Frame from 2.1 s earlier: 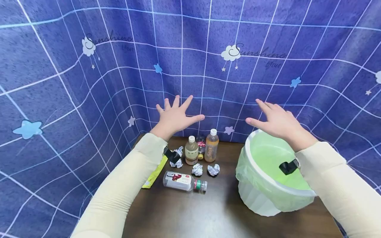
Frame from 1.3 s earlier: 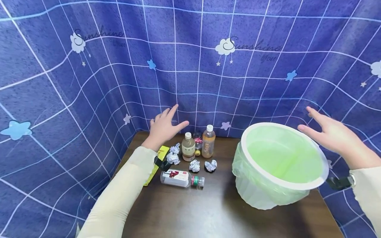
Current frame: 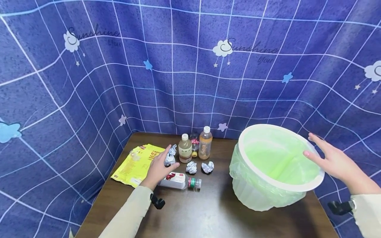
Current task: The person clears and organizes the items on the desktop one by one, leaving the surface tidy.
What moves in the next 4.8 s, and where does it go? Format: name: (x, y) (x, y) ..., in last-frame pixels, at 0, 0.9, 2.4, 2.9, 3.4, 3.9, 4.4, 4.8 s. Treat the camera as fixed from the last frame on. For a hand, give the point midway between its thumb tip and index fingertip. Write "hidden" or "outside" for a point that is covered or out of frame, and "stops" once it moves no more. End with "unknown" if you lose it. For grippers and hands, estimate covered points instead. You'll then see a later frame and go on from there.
clear water bottle with red and white label: (179, 181) (179, 181) (180, 180) (182, 174) (183, 169) (184, 162) (186, 155) (188, 147)
left hand: (171, 154) (171, 164) (171, 177) (172, 172) (173, 167) (175, 160) (177, 153) (178, 146)

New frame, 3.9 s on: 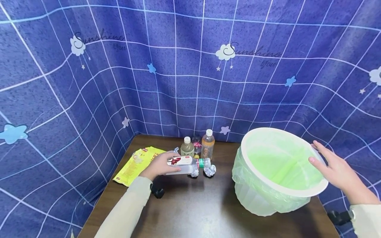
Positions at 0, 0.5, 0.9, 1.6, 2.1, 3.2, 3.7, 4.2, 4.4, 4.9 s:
clear water bottle with red and white label: (186, 165) (188, 157) (190, 150) (194, 142) (200, 136) (223, 125) (241, 125) (263, 129) (272, 131) (283, 135)
left hand: (177, 163) (179, 156) (180, 148) (185, 141) (190, 134) (212, 123) (229, 122) (250, 126) (257, 128) (267, 132)

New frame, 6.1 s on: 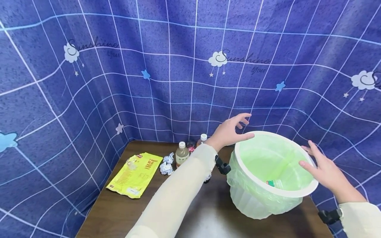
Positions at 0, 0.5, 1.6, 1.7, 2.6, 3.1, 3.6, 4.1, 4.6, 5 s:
brownish bottle with cream label and white cap: (182, 155) (182, 155) (182, 155) (182, 155) (182, 155) (181, 155) (179, 154) (175, 155) (172, 155) (171, 155)
left hand: (249, 124) (227, 123) (183, 131) (182, 133) (179, 145) (180, 149) stops

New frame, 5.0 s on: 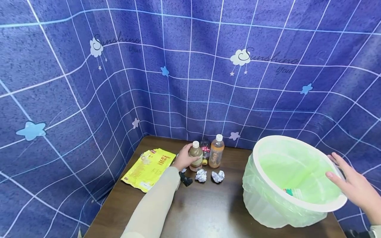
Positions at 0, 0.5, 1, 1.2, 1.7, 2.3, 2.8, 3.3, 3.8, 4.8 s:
brownish bottle with cream label and white cap: (195, 157) (194, 152) (197, 143) (199, 139) (205, 130) (216, 123) (230, 120) (245, 122) (263, 128) (274, 178)
left hand: (193, 150) (193, 144) (196, 135) (199, 131) (205, 121) (216, 113) (231, 110) (247, 110) (266, 118) (278, 128)

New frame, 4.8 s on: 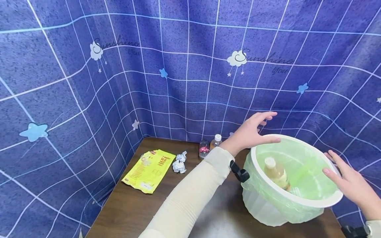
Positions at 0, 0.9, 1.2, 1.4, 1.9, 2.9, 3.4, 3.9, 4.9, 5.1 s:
orange-labeled bottle with white cap: (216, 143) (216, 143) (216, 143) (216, 143) (216, 143) (216, 151) (217, 149) (218, 138) (235, 117) (241, 116)
left hand: (274, 126) (230, 122) (222, 126) (219, 129) (214, 136) (214, 144) (215, 140) (217, 129) (236, 107) (242, 105)

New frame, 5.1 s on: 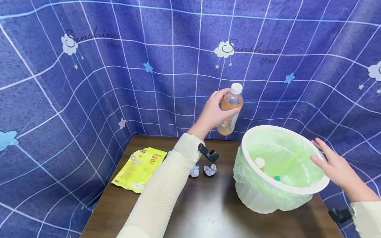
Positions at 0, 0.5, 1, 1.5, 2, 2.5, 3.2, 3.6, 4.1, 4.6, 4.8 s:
orange-labeled bottle with white cap: (230, 110) (249, 109) (269, 121) (275, 135) (277, 171) stops
left hand: (231, 99) (250, 99) (270, 111) (280, 130) (280, 138) (256, 127) (211, 124) (198, 132) (193, 144) (193, 151) (194, 152)

